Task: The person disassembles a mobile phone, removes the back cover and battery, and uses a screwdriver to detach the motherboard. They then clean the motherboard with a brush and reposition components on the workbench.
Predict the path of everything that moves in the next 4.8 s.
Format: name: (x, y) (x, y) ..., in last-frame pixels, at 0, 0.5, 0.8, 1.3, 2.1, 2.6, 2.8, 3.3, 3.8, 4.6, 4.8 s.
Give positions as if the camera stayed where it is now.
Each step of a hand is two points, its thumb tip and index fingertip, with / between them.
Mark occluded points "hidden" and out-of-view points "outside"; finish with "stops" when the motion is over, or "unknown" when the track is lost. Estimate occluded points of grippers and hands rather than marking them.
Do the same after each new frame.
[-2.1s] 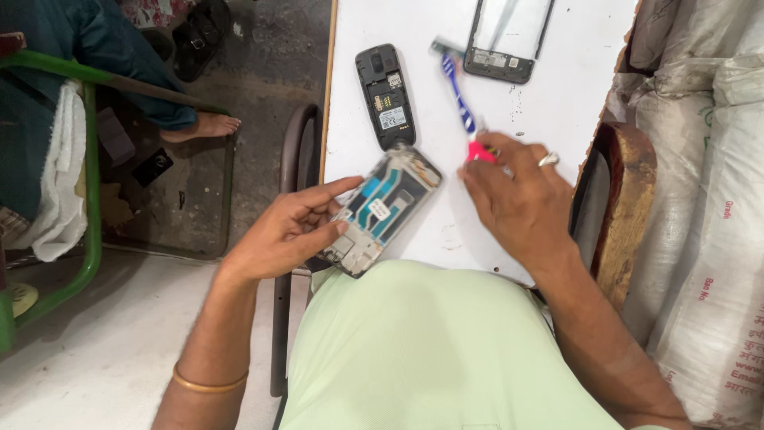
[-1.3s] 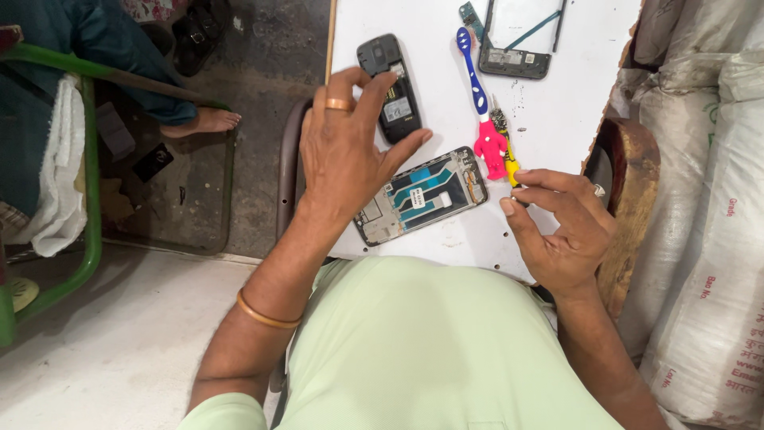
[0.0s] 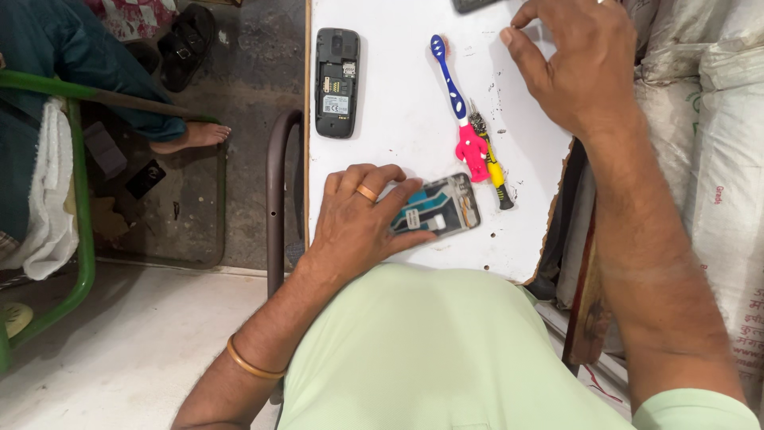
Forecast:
opened smartphone chassis with blue flex cables: (415, 211) (408, 194) (409, 191) (415, 180) (413, 171) stops
tiny dark phone component: hidden hidden hidden (516, 192) (475, 210) (469, 210) (469, 210) (470, 216) (469, 216) (470, 217) (527, 197)
left hand: (429, 240)/(416, 187) (420, 212)/(409, 178) (421, 196)/(402, 167) (442, 223)/(414, 149) (468, 220)/(466, 209) (463, 219)/(463, 210) (460, 216)/(459, 209) (464, 220)/(464, 215) (460, 221)/(461, 217) (450, 208)/(447, 210) (425, 186)/(415, 165)
right hand: (509, 37)/(529, 28) (471, 168)/(483, 160) (473, 130)/(487, 122) (511, 196)/(518, 184) (479, 215)/(487, 206) (472, 213)/(476, 217) (471, 213)/(480, 200) (477, 222)/(476, 210) (472, 225)/(478, 210) (473, 220)/(479, 206) (520, 201)/(516, 192)

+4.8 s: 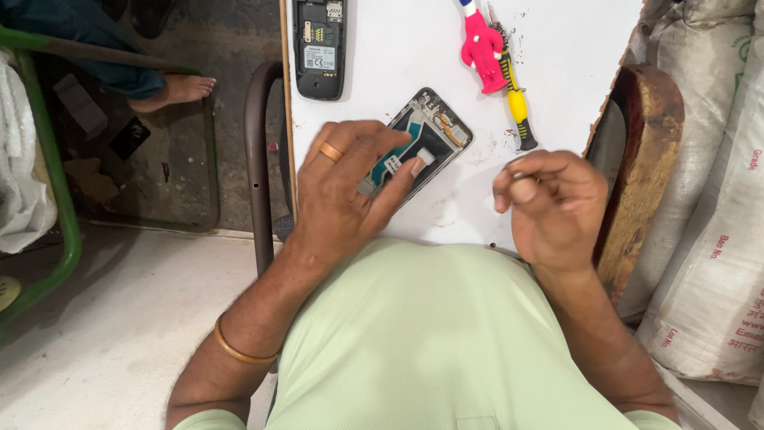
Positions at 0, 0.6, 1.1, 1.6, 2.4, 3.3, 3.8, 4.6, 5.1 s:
opened smartphone chassis with blue flex cables: (403, 149) (414, 157) (408, 184) (409, 198) (409, 203) (411, 209) (416, 197) (408, 191) (404, 194)
tiny dark phone component: (532, 178) (533, 166) (502, 174) (474, 171) (469, 170) (461, 181) hidden hidden hidden
left hand: (412, 167)/(401, 141) (429, 197)/(422, 115) (436, 221)/(445, 141) (431, 176)/(437, 154) (432, 178)/(435, 160) (428, 182)/(435, 167) (425, 172)/(436, 151) (430, 159)/(429, 155) (421, 148)/(438, 143)
right hand: (524, 183)/(520, 172) (542, 178)/(535, 170) (505, 181)/(511, 167) (483, 173)/(481, 159) (477, 172)/(477, 161) (466, 188)/(465, 169) (464, 186)/(469, 155) (457, 192)/(461, 147) (458, 189)/(462, 146)

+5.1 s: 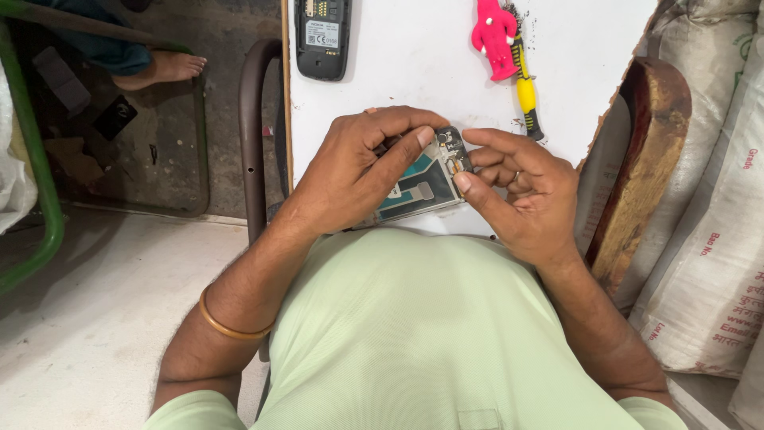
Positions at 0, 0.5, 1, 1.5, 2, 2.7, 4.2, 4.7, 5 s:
left hand: (427, 133)/(445, 129) (432, 159)/(441, 123) (424, 149)/(436, 126) (422, 162)/(437, 131) (423, 149)/(434, 123) (410, 143)/(417, 122) (428, 161)/(441, 135) stops
right hand: (463, 178)/(470, 133) (463, 159)/(466, 132) (455, 150)/(457, 138) (447, 153)/(462, 140) (452, 155)/(471, 129) (452, 143)/(452, 124) (471, 159)/(471, 143) (464, 157)/(468, 144) (463, 154)/(471, 145)

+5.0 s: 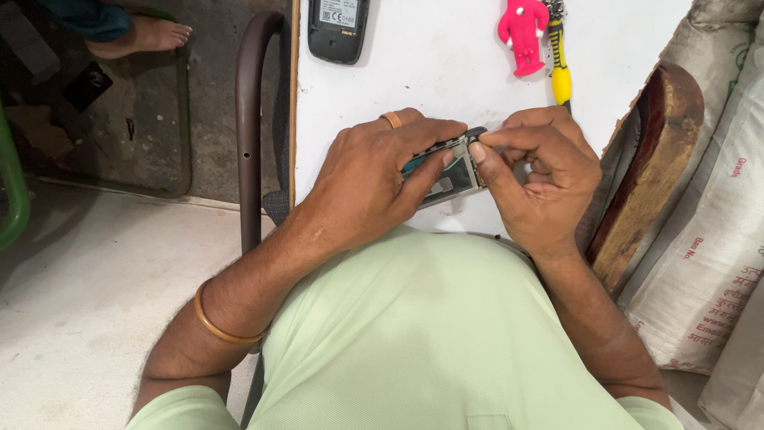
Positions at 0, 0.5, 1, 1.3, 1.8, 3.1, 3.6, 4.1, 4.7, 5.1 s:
opened smartphone chassis with blue flex cables: (434, 173) (436, 176) (440, 176) (441, 178) (439, 167) (471, 147) (477, 144) (479, 162) (492, 141) (482, 134)
left hand: (446, 157)/(459, 130) (466, 154)/(463, 133) (467, 157)/(462, 148) (468, 165)/(468, 150) (456, 142)/(470, 116) (416, 85)/(435, 76) (419, 102)/(445, 75) (418, 127)/(442, 105) (423, 118)/(442, 79) (428, 135)/(446, 105)
right hand: (480, 148)/(490, 138) (485, 154)/(499, 133) (482, 161)/(492, 130) (489, 156)/(492, 136) (492, 148)/(496, 115) (497, 154)/(496, 123) (500, 153)/(504, 136) (496, 181)/(512, 160) (515, 154)/(518, 125) (513, 151)/(517, 99)

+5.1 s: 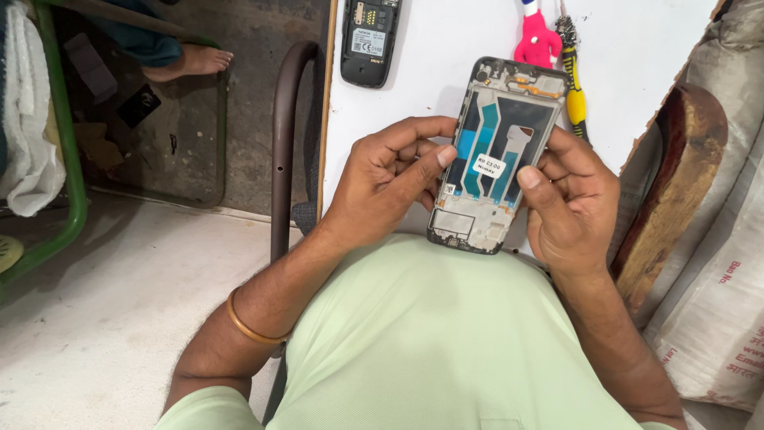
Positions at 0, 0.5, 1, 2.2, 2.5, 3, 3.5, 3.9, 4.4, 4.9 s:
opened smartphone chassis with blue flex cables: (497, 155) (488, 140) (488, 138) (449, 130) (452, 127) (454, 121) (477, 112) (466, 131) (446, 173) (473, 193)
yellow and black screwdriver: (574, 96) (574, 96) (574, 96) (574, 96) (576, 98) (672, 110) (547, 198) (538, 203) (598, 197) (532, 202)
left hand: (445, 156)/(462, 128) (435, 141)/(450, 113) (435, 138)/(450, 111) (418, 140)/(424, 104) (434, 156)/(428, 110) (425, 228)/(406, 139) (427, 204)/(408, 121) (423, 208)/(406, 121) (384, 187)/(384, 103) (421, 174)/(435, 135)
right hand: (526, 172)/(530, 123) (521, 170)/(524, 120) (519, 169)/(522, 120) (550, 155)/(561, 147) (569, 133)/(589, 123) (666, 139)/(682, 130) (539, 198)/(577, 189) (550, 209)/(574, 192) (635, 205)/(609, 181) (516, 195)/(525, 178)

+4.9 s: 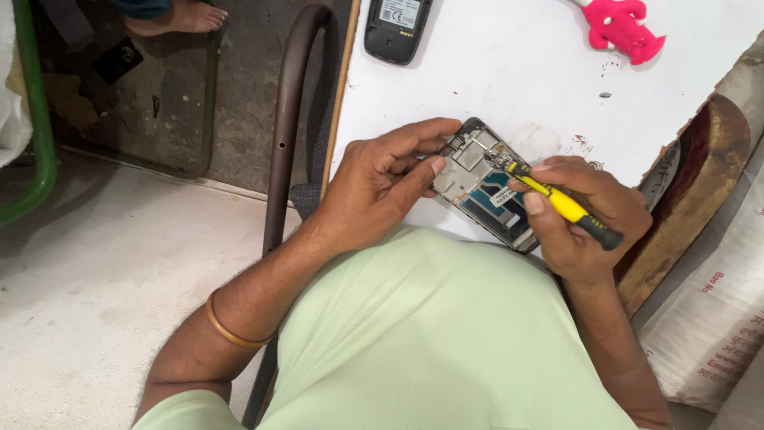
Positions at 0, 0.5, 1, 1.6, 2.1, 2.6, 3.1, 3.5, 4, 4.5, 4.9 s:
opened smartphone chassis with blue flex cables: (492, 186) (482, 187) (480, 189) (479, 188) (479, 186) (500, 187) (490, 101) (521, 91) stops
yellow and black screwdriver: (556, 199) (529, 197) (522, 208) (518, 209) (513, 213) (580, 222) (565, 213) (566, 229) (560, 235) (568, 219) (567, 220)
left hand: (438, 163)/(457, 122) (450, 182)/(448, 131) (425, 209)/(449, 138) (426, 206)/(448, 142) (430, 206)/(450, 140) (439, 212)/(499, 136) (450, 201)/(461, 146) (478, 191)/(476, 162) (475, 192)/(476, 169) stops
right hand: (535, 191)/(546, 175) (505, 186)/(510, 171) (498, 196)/(502, 185) (490, 197)/(494, 190) (487, 200)/(495, 194) (543, 198)/(556, 203) (528, 206)/(541, 189) (529, 208)/(547, 203) (525, 210)/(534, 196) (527, 202)/(532, 186) (525, 201)/(530, 188)

